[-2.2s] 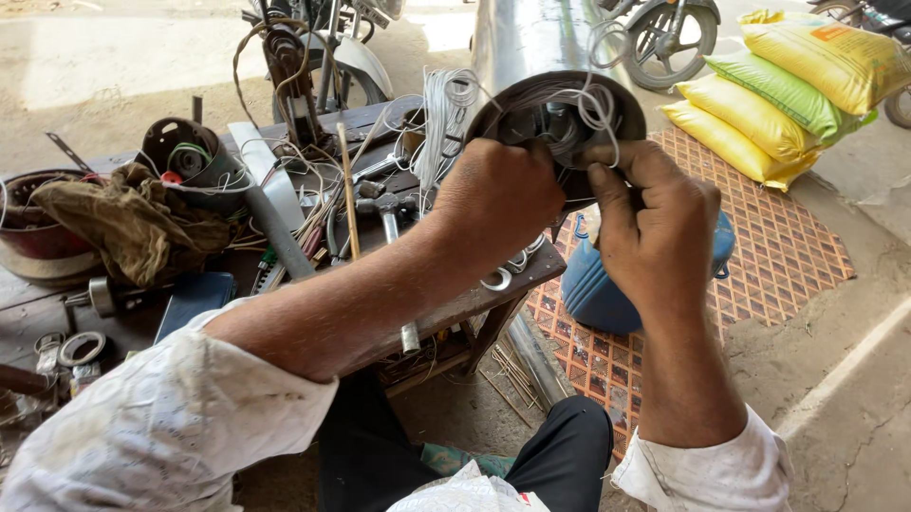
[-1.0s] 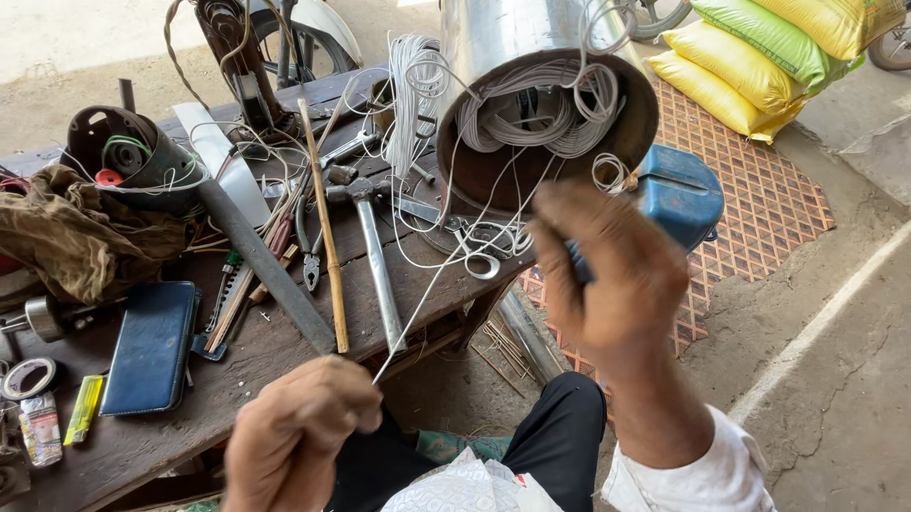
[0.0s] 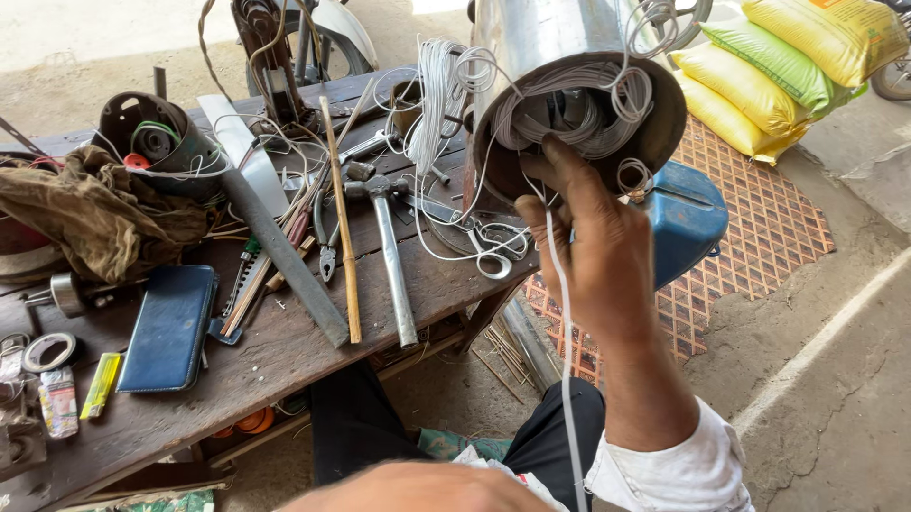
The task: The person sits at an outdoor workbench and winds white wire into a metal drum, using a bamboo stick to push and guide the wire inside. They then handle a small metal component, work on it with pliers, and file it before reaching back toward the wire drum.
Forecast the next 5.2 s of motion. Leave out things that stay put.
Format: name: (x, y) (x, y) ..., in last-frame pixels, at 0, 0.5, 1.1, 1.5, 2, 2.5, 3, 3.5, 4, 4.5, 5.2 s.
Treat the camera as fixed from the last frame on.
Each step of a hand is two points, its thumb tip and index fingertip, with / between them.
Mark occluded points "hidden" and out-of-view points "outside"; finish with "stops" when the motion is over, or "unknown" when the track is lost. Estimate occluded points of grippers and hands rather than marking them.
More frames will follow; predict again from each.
white wire strand: (561, 284) (538, 275) (533, 271) (523, 280) (498, 283) (489, 268) (509, 248) (498, 248) (479, 242) (504, 240) (531, 255)
left hand: outside/(496, 500) (498, 273)/(516, 220) (521, 288)/(519, 263) (513, 285)/(506, 268) (500, 261)/(512, 260) (482, 255)/(504, 247) (485, 262)/(498, 276) (454, 269)/(508, 252) (479, 256)/(506, 248) (509, 253)/(504, 266) (527, 257)/(523, 266)
right hand: (519, 198)/(547, 138) (560, 291)/(549, 276) (801, 369)/(857, 375) (548, 311)/(556, 294) (497, 338)/(516, 318) (475, 346)/(490, 333) (496, 309)/(509, 295) (499, 278)/(501, 256) (507, 286)/(516, 273) (492, 268)/(512, 234) (506, 264)/(524, 241)

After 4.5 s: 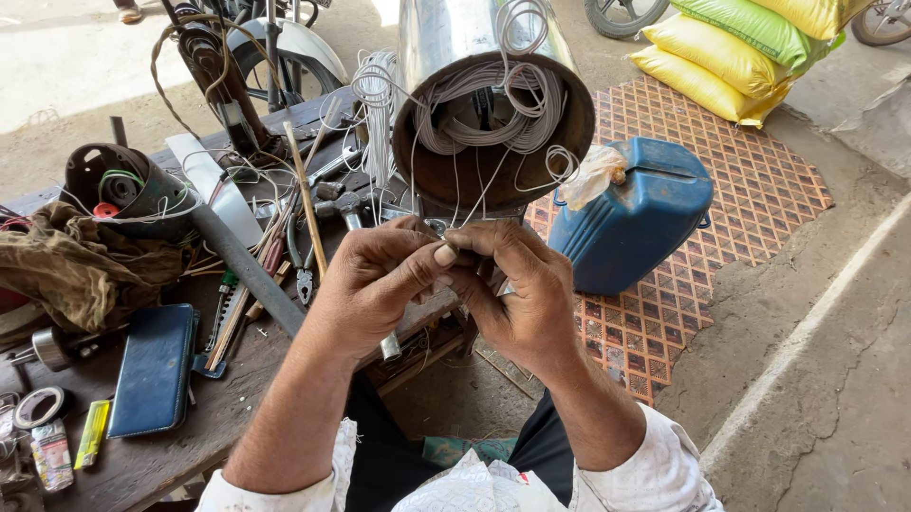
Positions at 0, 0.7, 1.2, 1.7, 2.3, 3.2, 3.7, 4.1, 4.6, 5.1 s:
white wire strand: (450, 242) (478, 253) (471, 247) (495, 245) hidden hidden hidden (453, 254) hidden hidden
left hand: (453, 255)/(456, 267) (467, 256)/(473, 265) (472, 265)/(459, 263) (482, 218)/(505, 131) (526, 150)/(544, 98) (512, 181)/(512, 129) (507, 182)/(506, 160) (425, 230)/(409, 183) outside outside
right hand: (442, 271)/(453, 235) (456, 265)/(469, 240) (463, 256)/(478, 236) (591, 217)/(620, 205) (578, 75)/(549, 72) (570, 81)/(572, 55) (572, 66)/(575, 43) unknown

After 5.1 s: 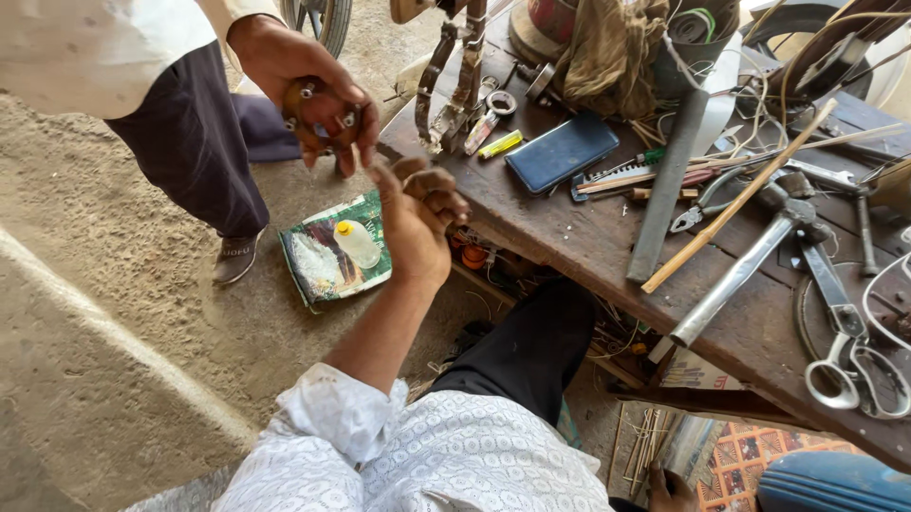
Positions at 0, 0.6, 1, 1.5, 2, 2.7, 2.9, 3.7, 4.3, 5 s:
metal ring with bolts: (320, 114) (327, 189) (397, 227) (561, 507) outside outside outside outside (578, 509) (593, 503)
left hand: (366, 173)/(421, 157) (277, 178)/(368, 170) (377, 228)/(420, 206) (501, 487)/(599, 436) (546, 496)/(615, 463) (552, 473)/(612, 464) (557, 477)/(615, 467) (559, 483)/(612, 469) (570, 496)/(616, 455) outside/(619, 452)
right hand: (649, 436)/(656, 452) (647, 461)/(661, 464) (673, 479)/(676, 477) outside/(618, 487) outside outside outside outside outside/(606, 510) outside/(619, 503)

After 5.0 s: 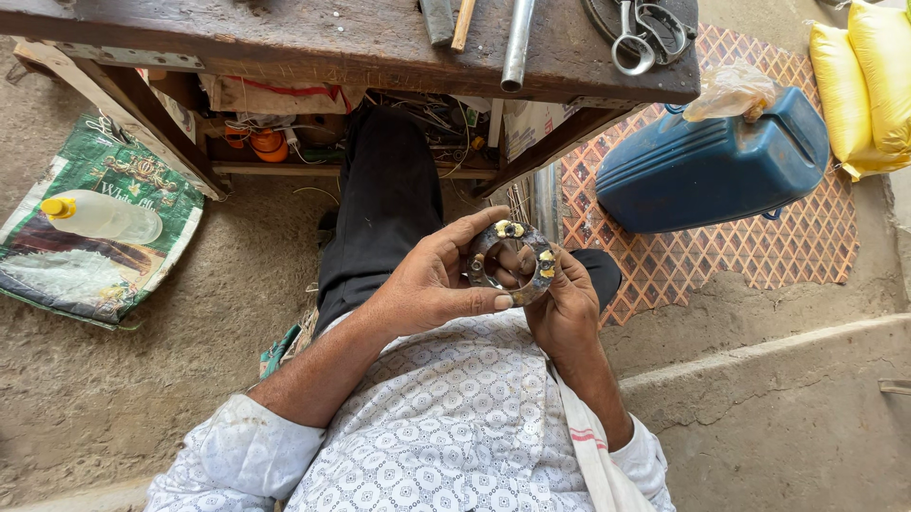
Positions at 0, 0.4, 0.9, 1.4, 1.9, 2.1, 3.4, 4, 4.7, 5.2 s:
metal ring with bolts: (512, 263) (495, 257) (472, 246) (451, 246) (416, 217) (403, 206) (374, 168) (394, 158) (352, 159) (406, 199)
pliers: outside outside outside outside outside outside outside outside (553, 116) (476, 281)
bamboo stick: (464, 23) (464, 23) (464, 23) (464, 23) (464, 23) (464, 23) outside outside stops
left hand: (504, 302)/(508, 210) (509, 316)/(486, 195) (493, 304)/(482, 190) (461, 297)/(477, 193) (431, 271)/(436, 163) (419, 256)/(415, 156) (376, 149)/(390, 132) (400, 170)/(412, 124) (337, 175)/(369, 112) (394, 240)/(418, 144)
right hand: (554, 259)/(528, 254) (545, 251)/(515, 254) (516, 237)/(489, 245) (514, 240)/(495, 240) (540, 90)/(533, 100) (506, 36)/(508, 41) outside outside (551, 112)/(513, 88) (463, 322)/(474, 257)

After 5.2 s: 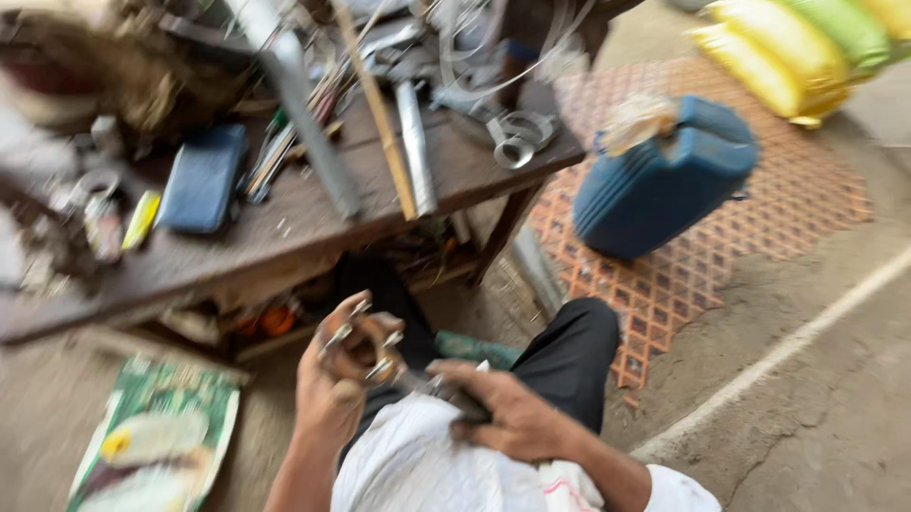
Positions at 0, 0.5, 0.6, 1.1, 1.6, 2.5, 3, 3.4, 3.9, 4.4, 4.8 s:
metal ring with bolts: (362, 346) (427, 395) (428, 397) (433, 404) (450, 414) (444, 401) (443, 451) (435, 382) (440, 401) (410, 357) (424, 380)
pliers: (441, 390) (483, 340) (472, 347) (475, 352) (490, 365) (486, 392) (493, 379) (474, 375) (476, 368) (448, 362) (459, 377)
left hand: (354, 387)/(364, 296) (375, 418)/(461, 361) (376, 420)/(463, 371) (384, 420)/(469, 388) (417, 451)/(483, 393) (482, 463)/(438, 342) (415, 419)/(482, 452) (466, 431)/(427, 327) (451, 443)/(450, 373) (445, 410)/(419, 308) (460, 427)/(436, 337)
right hand: (459, 425)/(447, 364) (476, 344)/(477, 306) (471, 343)/(465, 307) (472, 346)/(462, 316) (475, 344)/(515, 335) (473, 381)/(499, 369) (498, 339)/(527, 334) (475, 372)/(491, 355) (485, 342)/(502, 337) (462, 361)/(470, 337) (464, 377)/(454, 332)

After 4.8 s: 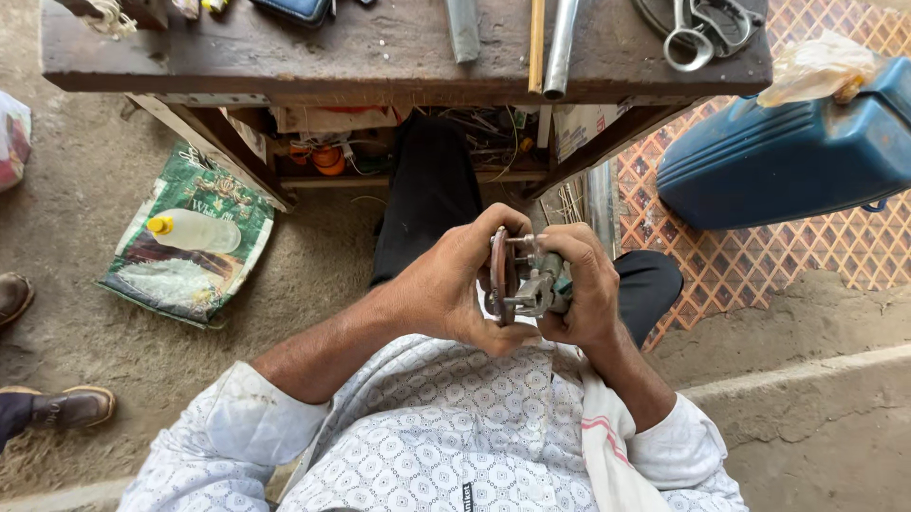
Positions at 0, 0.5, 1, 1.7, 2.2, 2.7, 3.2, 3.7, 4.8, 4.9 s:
metal ring with bolts: (503, 276) (510, 250) (492, 207) (515, 156) (494, 291) (479, 203) (549, 167) (601, 200) (570, 228) (568, 234)
pliers: (541, 287) (543, 281) (528, 259) (530, 233) (539, 259) (518, 241) (538, 245) (568, 268) (597, 251) (597, 249)
left hand: (526, 338)/(531, 236) (507, 285)/(526, 196) (499, 242)/(499, 164) (520, 160)/(531, 140) (512, 311)/(525, 276) (508, 249)/(500, 192) (515, 220)/(576, 123) (553, 204)/(668, 126) (603, 278)/(553, 235) (601, 281)/(559, 244)
right hand: (534, 287)/(548, 237) (529, 291)/(528, 259) (519, 279)/(518, 250) (515, 264)/(516, 246) (560, 245)/(569, 210) (532, 260)/(533, 219) (528, 286)/(516, 256) (549, 312)/(524, 276) (562, 275)/(569, 258) (568, 264)/(586, 237)

